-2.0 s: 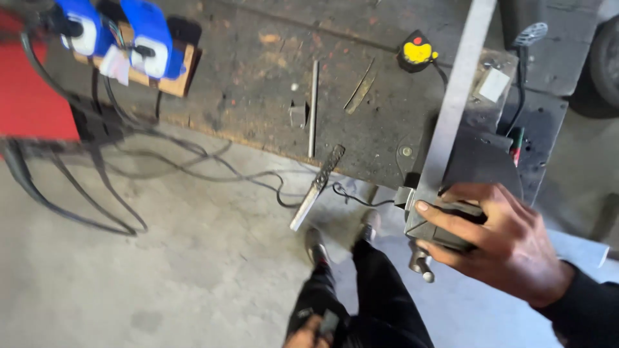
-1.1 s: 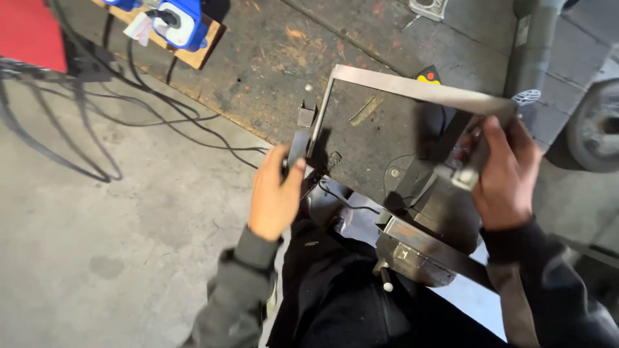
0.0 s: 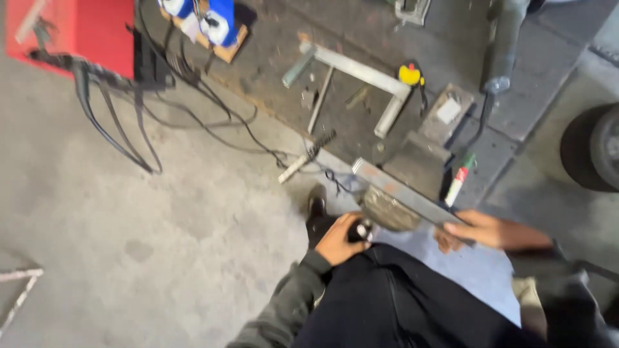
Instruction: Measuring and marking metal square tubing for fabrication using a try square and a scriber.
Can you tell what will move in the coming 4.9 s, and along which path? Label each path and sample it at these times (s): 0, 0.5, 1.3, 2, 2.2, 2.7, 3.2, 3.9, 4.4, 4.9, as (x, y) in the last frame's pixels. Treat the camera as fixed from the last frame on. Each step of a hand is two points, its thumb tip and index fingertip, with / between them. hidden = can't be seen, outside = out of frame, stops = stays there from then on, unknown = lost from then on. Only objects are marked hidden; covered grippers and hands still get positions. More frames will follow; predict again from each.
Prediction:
square steel tube: (411, 200) (407, 222) (417, 223) (408, 217) (410, 217) (406, 197) (392, 190) stops
vise handle: (361, 231) (355, 246) (367, 248) (371, 249) (374, 248) (381, 240) (381, 240) (381, 240) (373, 234) (361, 229)
left hand: (364, 244)/(360, 215) (370, 238)/(372, 249) (379, 238)/(379, 248) (364, 236)/(385, 258) (364, 242)/(384, 249) (366, 221)/(359, 210) (379, 193)/(369, 184) (373, 186)/(365, 179) (357, 239)/(347, 209) (373, 265)/(377, 235)
right hand: (449, 229)/(441, 247) (418, 222)/(421, 243) (423, 230)/(433, 247) (416, 226)/(430, 242) (417, 225)/(431, 242) (424, 226)/(448, 219) (411, 217)/(440, 211) stops

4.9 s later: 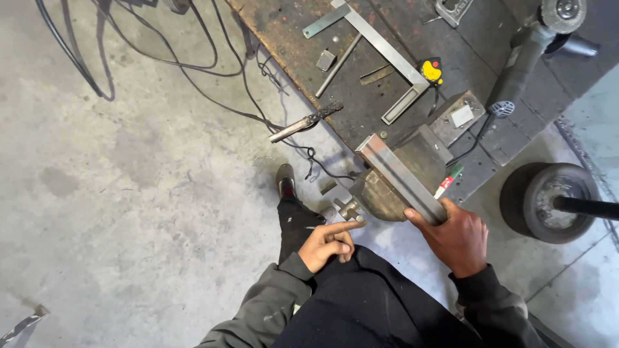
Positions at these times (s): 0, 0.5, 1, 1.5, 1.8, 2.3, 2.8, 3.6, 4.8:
vise handle: (348, 213) (361, 226) (344, 211) (360, 228) (358, 225) (345, 220) (358, 229) (337, 218) (332, 201)
left hand: (351, 252)/(362, 223) (373, 275)/(383, 238) (336, 232)/(340, 203) (357, 258)/(373, 240) (353, 258)/(376, 242) (344, 246)/(354, 224) (344, 239)/(373, 223) (358, 250)/(357, 239) (306, 166)/(319, 177)
right hand: (409, 213)/(434, 216) (409, 215)/(437, 218) (402, 216)/(427, 215) (411, 216)/(434, 215) (400, 221)/(425, 216) (403, 213)/(427, 211) (402, 213)/(422, 216) (397, 218)/(421, 217) (399, 219)/(420, 219)

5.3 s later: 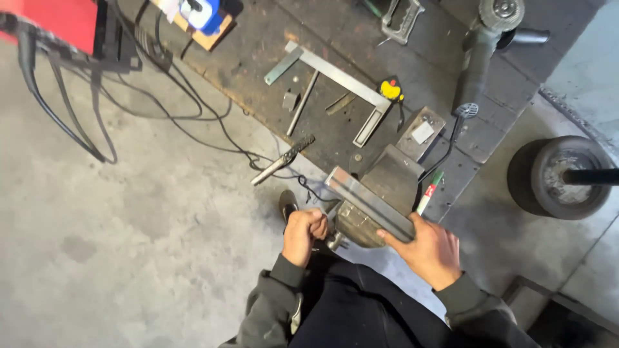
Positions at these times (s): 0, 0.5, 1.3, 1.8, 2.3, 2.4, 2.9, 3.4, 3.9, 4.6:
steel try square: (351, 83) (351, 83) outside (585, 267) (496, 220) (485, 243) (434, 267) (404, 201) (395, 176) (374, 168)
flat metal scriber: (283, 66) (283, 66) hidden hidden hidden hidden (262, 209) (312, 215) (319, 197) (315, 187)
square steel tube: (375, 207) (394, 178) stops
vise handle: (334, 232) (342, 212) stops
left hand: (319, 207)/(305, 228) (294, 83)/(276, 81) (339, 14)/(321, 9) unknown
right hand: (381, 234)/(409, 224) (377, 122)/(400, 106) (420, 48)/(430, 27) (537, 271)/(532, 244) (446, 257)/(454, 253) (443, 263)/(449, 257) (409, 269)/(412, 256) (365, 202)/(426, 191) (365, 182)/(411, 151) (347, 168)/(397, 148)

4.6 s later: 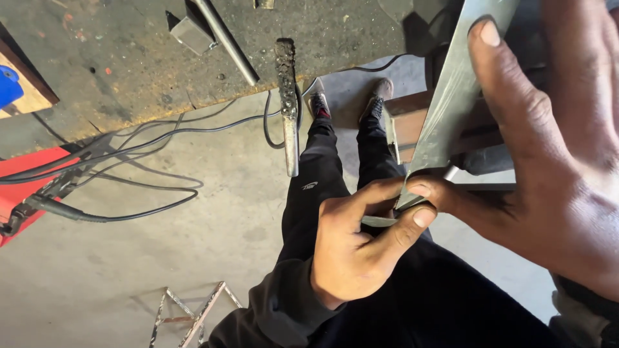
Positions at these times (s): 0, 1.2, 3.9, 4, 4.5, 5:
steel try square: (450, 102) (464, 48) outside outside outside hidden
flat metal scriber: (381, 220) (385, 205) hidden hidden hidden hidden
left hand: (428, 216)/(418, 194) (435, 201)/(433, 182) (524, 166)/(540, 135) unknown
right hand: (399, 180)/(471, 36) (429, 179)/(429, 109) outside unknown

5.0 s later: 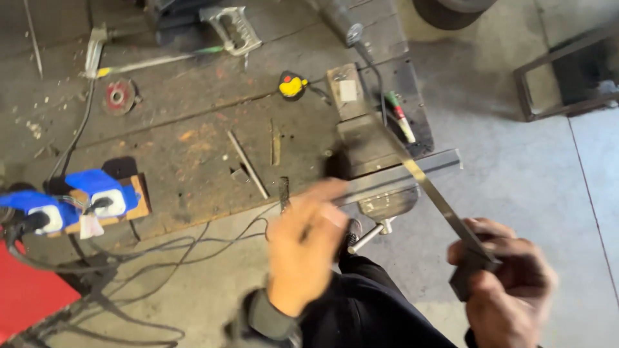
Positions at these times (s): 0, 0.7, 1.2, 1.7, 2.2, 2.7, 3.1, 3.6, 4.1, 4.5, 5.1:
steel try square: (440, 201) (389, 196) (415, 203) (425, 186) (420, 191) (412, 185) (422, 188) (436, 193) (461, 184) (420, 196) (420, 200)
flat metal scriber: hidden (373, 290) hidden hidden hidden hidden (470, 288) (331, 212) (351, 296) (466, 274) (454, 269)
left hand: (334, 220)/(342, 206) (388, 311)/(386, 289) (460, 271)/(481, 260) (486, 294)/(495, 291) (472, 285)/(485, 286) (494, 309)/(499, 309) (480, 305)/(483, 295) (346, 230)/(346, 208) (358, 303)/(363, 304) (462, 288)/(433, 292) (447, 270)/(416, 277)
right hand: (478, 283)/(491, 252) (505, 294)/(499, 265) (496, 299)/(501, 277) (464, 284)/(476, 267) (478, 293)/(480, 271) (460, 277)/(466, 262) (480, 286)/(481, 263) (498, 285)/(502, 265) (525, 273)/(524, 249) (492, 287)/(491, 265) (498, 291)/(504, 272)

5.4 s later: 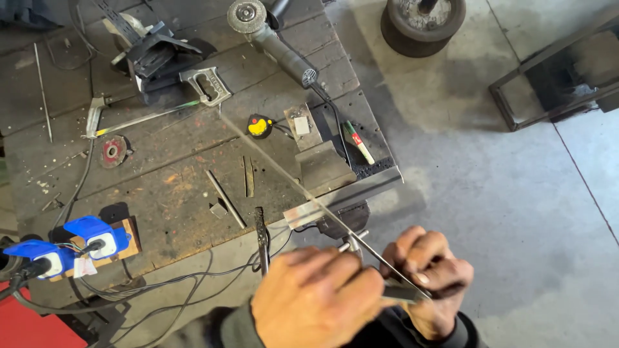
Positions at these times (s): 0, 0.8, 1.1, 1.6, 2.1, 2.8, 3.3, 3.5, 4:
steel try square: (343, 224) (337, 233) (337, 232) (341, 232) (327, 233) (336, 254) (373, 211) (386, 195) (321, 189)
flat metal scriber: (399, 293) (407, 302) (406, 303) (411, 291) (397, 291) (321, 282) (286, 270) (271, 283) outside
left hand: (378, 283)/(355, 290) (376, 281)/(370, 282) (373, 281)/(361, 288) (382, 281)/(368, 284) (366, 278)/(364, 271) (318, 276)/(306, 273) (285, 278)/(278, 273) (279, 294)/(283, 284) outside
right hand: (415, 301)/(418, 286) (438, 301)/(430, 280) (435, 301)/(429, 283) (434, 298)/(430, 281) (436, 315)/(420, 280) (466, 306)/(469, 309) (531, 310)/(520, 319) (455, 219)/(458, 211) (337, 219)/(332, 196)

